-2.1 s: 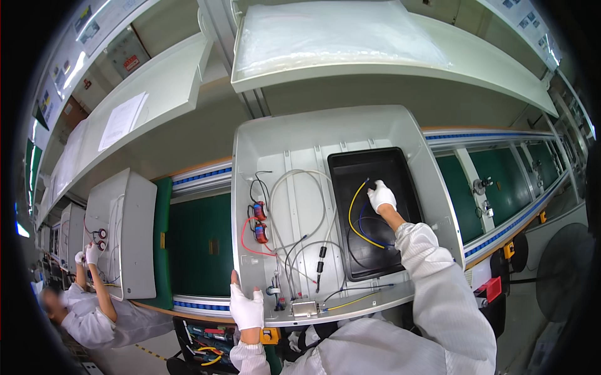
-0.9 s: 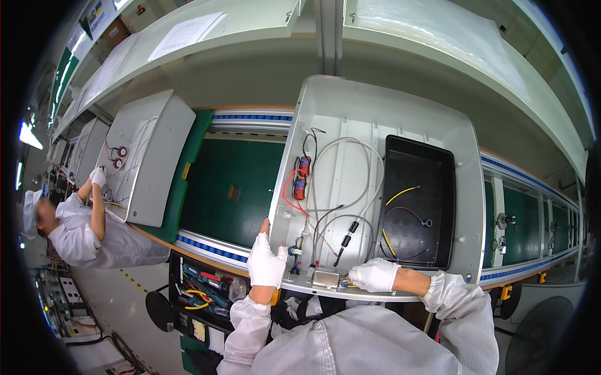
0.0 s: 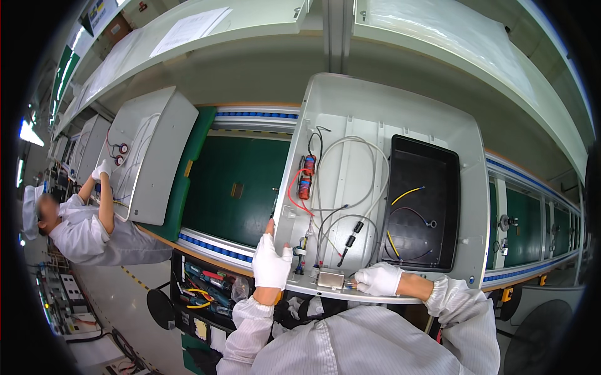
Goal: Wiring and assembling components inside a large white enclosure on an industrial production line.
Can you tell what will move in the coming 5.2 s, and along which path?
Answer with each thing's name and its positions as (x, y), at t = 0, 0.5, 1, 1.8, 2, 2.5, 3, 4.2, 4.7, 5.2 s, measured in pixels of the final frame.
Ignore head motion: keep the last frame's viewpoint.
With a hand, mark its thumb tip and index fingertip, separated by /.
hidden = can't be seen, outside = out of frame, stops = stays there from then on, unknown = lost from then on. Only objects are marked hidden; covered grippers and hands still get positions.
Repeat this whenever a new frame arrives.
left hand: (285, 246)/(268, 220) (286, 250)/(269, 222) (285, 246)/(270, 225) (283, 246)/(278, 239) stops
right hand: (357, 286)/(360, 283) (356, 286)/(360, 284) (353, 284)/(354, 282) (326, 247)/(338, 245) (310, 258)/(324, 255) (326, 268)/(332, 262) (320, 267)/(331, 261) unknown

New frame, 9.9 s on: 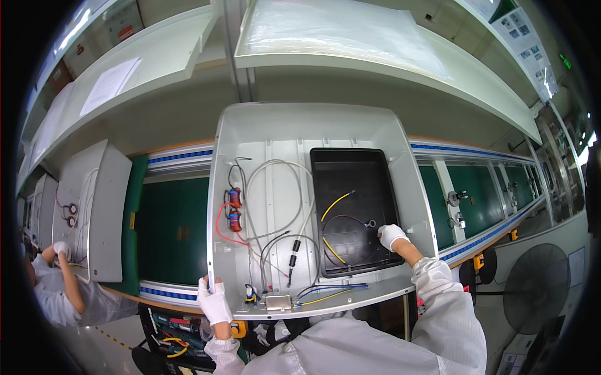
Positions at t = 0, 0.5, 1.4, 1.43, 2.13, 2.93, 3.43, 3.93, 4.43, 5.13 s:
left hand: (218, 280)/(214, 277) (212, 280)/(210, 279) (213, 280)/(210, 278) (213, 280)/(210, 278) (224, 279)/(219, 277) (226, 276)/(219, 274) (226, 276)/(219, 273) (226, 275)/(217, 272) (228, 271)/(221, 267) (212, 333)/(217, 338)
right hand: (377, 236)/(377, 236) (387, 241)/(385, 239) (385, 241)/(386, 239) (383, 241)/(384, 238) (308, 264)/(308, 260) (256, 298)/(254, 296) (253, 298)/(253, 296) (251, 302)/(249, 296) (249, 295)/(251, 290) (247, 283)/(254, 282)

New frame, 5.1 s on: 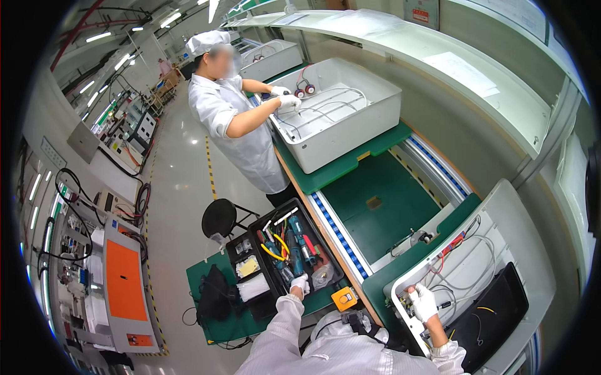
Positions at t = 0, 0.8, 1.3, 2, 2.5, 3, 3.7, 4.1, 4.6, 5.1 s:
teal electric screwdriver: (295, 257) (448, 270) (460, 266) (448, 258) stops
left hand: (307, 274)/(306, 280) (402, 320)/(399, 325) (397, 275)/(404, 261) stops
right hand: (408, 290)/(407, 294) (451, 282)/(442, 249) (457, 260)/(461, 259) (446, 251)/(449, 247) (442, 251)/(448, 248) (437, 253)/(443, 251) stops

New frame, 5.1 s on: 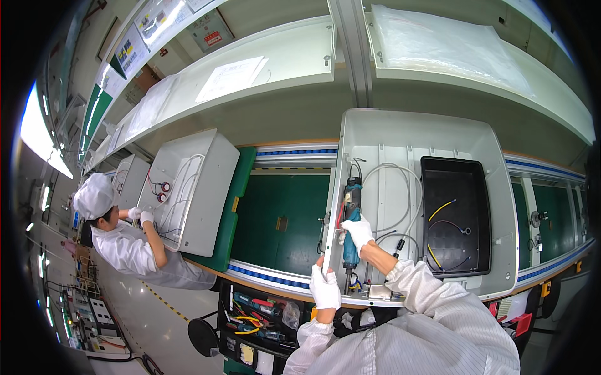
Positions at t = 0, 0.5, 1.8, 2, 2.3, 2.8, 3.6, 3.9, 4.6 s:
teal electric screwdriver: (352, 224) (391, 200) (448, 212) stops
right hand: (342, 225)/(346, 219) (384, 196)/(384, 196) (464, 254)/(465, 250) (466, 248)/(466, 248) (465, 247)/(466, 248) (468, 242)/(467, 242) (356, 284)/(353, 283) (355, 287)/(350, 285) (359, 293)/(354, 289)

